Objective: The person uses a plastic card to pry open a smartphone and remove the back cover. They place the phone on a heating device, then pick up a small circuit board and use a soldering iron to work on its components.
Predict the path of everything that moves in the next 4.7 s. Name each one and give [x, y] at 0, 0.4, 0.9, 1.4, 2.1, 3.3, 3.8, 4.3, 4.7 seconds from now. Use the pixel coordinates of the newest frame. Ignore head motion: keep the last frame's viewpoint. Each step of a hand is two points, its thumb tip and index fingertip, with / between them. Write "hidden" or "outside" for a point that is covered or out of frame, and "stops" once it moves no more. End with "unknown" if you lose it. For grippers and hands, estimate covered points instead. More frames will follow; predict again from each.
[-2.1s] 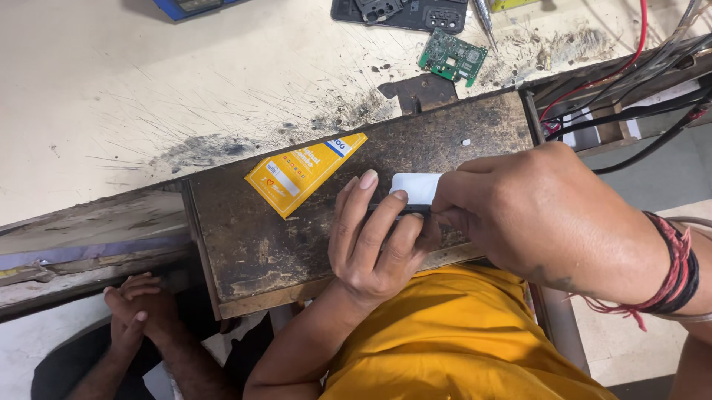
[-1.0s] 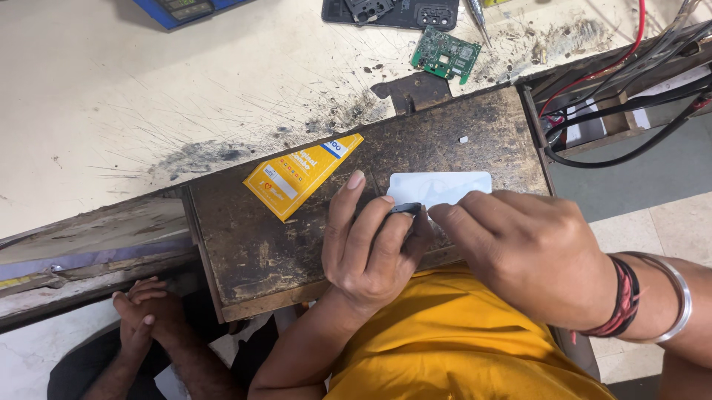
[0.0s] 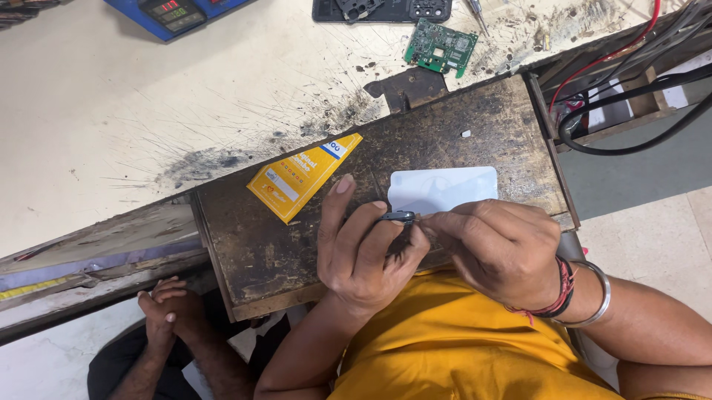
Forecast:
black smartphone: [397, 221] [390, 232] [381, 242] [353, 249] [305, 277] [274, 287] [260, 290] [247, 299] [242, 299]
pale blue plastic card: [444, 191] [444, 191] [444, 191] [444, 191] [444, 191] [441, 203] [381, 347] [331, 358] [325, 371]
small metal blade: [423, 218] [418, 224] hidden hidden [492, 45] [469, 54] stops
left hand: [413, 214]/[392, 224] [406, 244]/[385, 232] [396, 254]/[376, 242] [368, 259]/[351, 250] [321, 292]/[307, 282] [294, 295]/[278, 288] [278, 302]/[263, 288] [269, 319]/[252, 295] [260, 322]/[248, 296]
right hand: [437, 230]/[434, 218] [433, 240]/[425, 231] [422, 249]/[416, 243] [442, 160]/[443, 163] [422, 103]/[423, 89] [380, 275]/[382, 260] [321, 305]/[319, 289] [291, 328]/[287, 301] [290, 318]/[281, 299]

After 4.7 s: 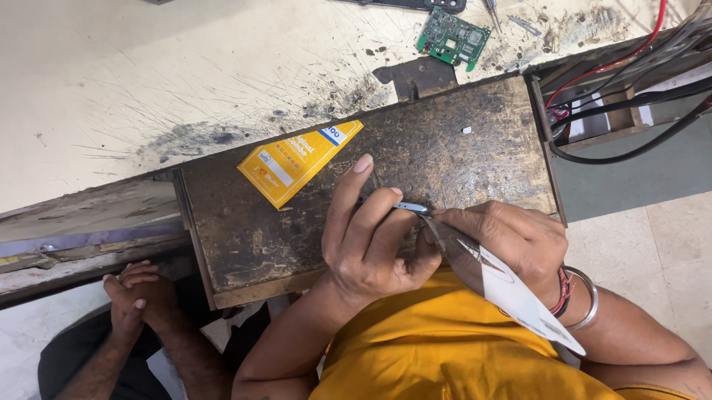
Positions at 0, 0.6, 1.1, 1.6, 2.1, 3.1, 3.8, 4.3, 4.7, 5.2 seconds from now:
black smartphone: [405, 210] [384, 215] [372, 222] [363, 228] [355, 239] [342, 247] [357, 249] [360, 284] [369, 260] [372, 260]
pale blue plastic card: [503, 284] [478, 264] [470, 259] [463, 254] [447, 246] [423, 234] [448, 183] [446, 229] [442, 224] [441, 223]
left hand: [437, 230]/[403, 210] [420, 233]/[386, 217] [399, 241]/[372, 225] [391, 246]/[364, 230] [376, 260]/[356, 240] [368, 286]/[316, 263] [308, 245]/[373, 224] [322, 239]/[393, 245] [338, 216]/[400, 227] [346, 214]/[405, 226]
right hand: [445, 237]/[448, 212] [418, 233]/[422, 220] [410, 238]/[407, 222] [402, 241]/[399, 227] [396, 250]/[395, 237] [387, 254]/[394, 240] [401, 237]/[400, 226] [394, 222]/[396, 210] [384, 205]/[394, 199] [374, 206]/[386, 200]

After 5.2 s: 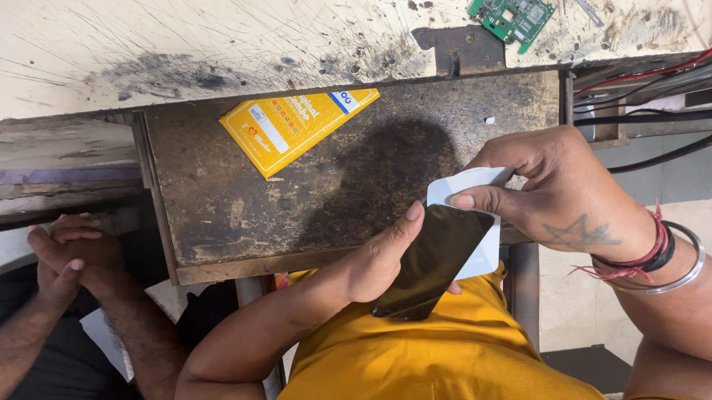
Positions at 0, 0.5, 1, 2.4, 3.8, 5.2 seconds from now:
black smartphone: [432, 261] [435, 266] [448, 258] [430, 297] [469, 269] [498, 111]
pale blue plastic card: [469, 217] [469, 218] [479, 224] [398, 296] [547, 181] [608, 108]
left hand: [411, 205]/[468, 225] [412, 211]/[467, 219] [408, 239]/[457, 274] [444, 265]/[464, 267] [426, 250]/[490, 263] [460, 125]/[475, 105]
right hand: [460, 203]/[474, 198] [457, 213]/[460, 201] [475, 211]/[473, 199] [423, 294]/[411, 286] [567, 175]/[577, 142] [560, 127]/[575, 112]

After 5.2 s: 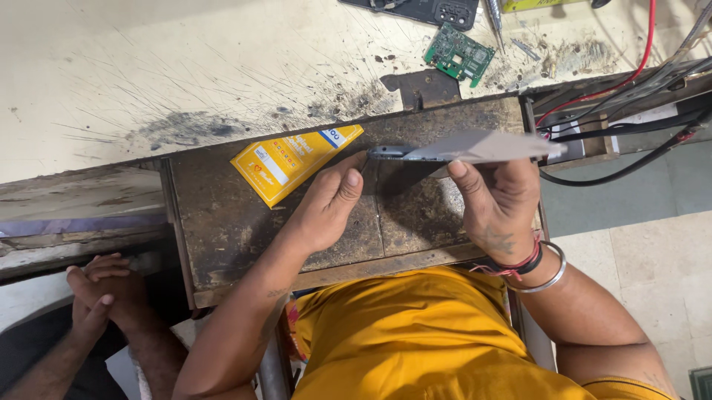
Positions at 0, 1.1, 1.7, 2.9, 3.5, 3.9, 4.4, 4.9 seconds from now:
black smartphone: [398, 156] [402, 167] [431, 173] [447, 164] stops
pale blue plastic card: [484, 147] [468, 175] [506, 206] [481, 224] [479, 224] [476, 225] stops
left hand: [361, 170]/[389, 151] [433, 185]/[407, 167] [452, 179]/[425, 167] [469, 176]/[444, 173] [469, 175]/[446, 170] [467, 181]/[445, 174] stops
right hand: [453, 163]/[461, 151] [442, 183]/[452, 172] [462, 198]/[482, 189] [450, 209]/[452, 181] [451, 212]/[452, 180] [449, 219]/[451, 184] stops

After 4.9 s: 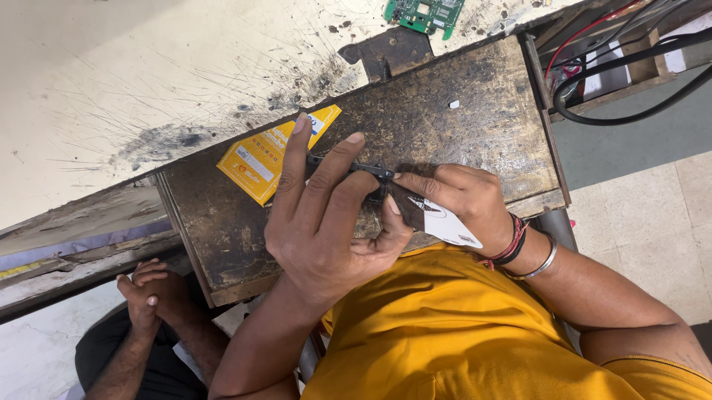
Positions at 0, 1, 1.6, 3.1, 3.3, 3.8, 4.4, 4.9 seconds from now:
black smartphone: [360, 170] [363, 165] [372, 132] [373, 113] [377, 117] [387, 113] [389, 112] [396, 130]
pale blue plastic card: [434, 217] [438, 214] [488, 205] [454, 186] [453, 189] [507, 188] [519, 128] [469, 87]
left hand: [387, 190]/[365, 179] [393, 188]/[371, 175] [399, 166]/[381, 147] [402, 144]/[389, 140] [409, 148]/[395, 142] [417, 146]/[404, 137] [418, 144]/[405, 136] [422, 170]/[393, 135]
right hand: [411, 217]/[399, 174] [422, 215]/[411, 173] [439, 177]/[434, 150] [426, 164]/[416, 127] [431, 168]/[417, 129] [454, 155]/[443, 133] [468, 134]/[473, 110] [472, 131]/[482, 77]

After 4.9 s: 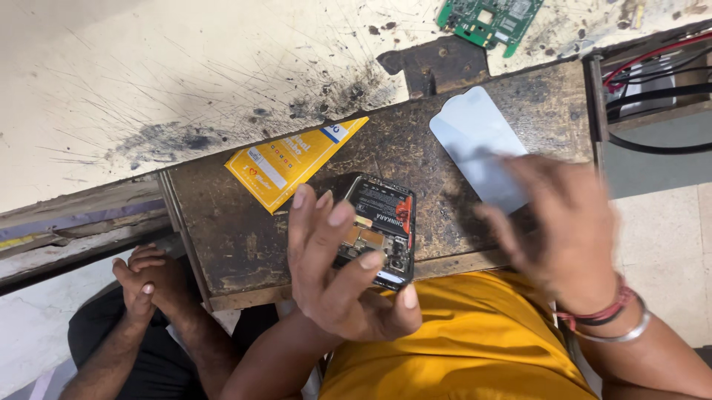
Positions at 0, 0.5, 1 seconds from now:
black smartphone: [376, 231] [354, 245] [353, 279]
left hand: [405, 288]/[370, 243] [391, 281]/[298, 257] [354, 323]/[279, 247]
right hand: [478, 211]/[499, 154] [420, 259]/[409, 218] [396, 320]/[364, 216]

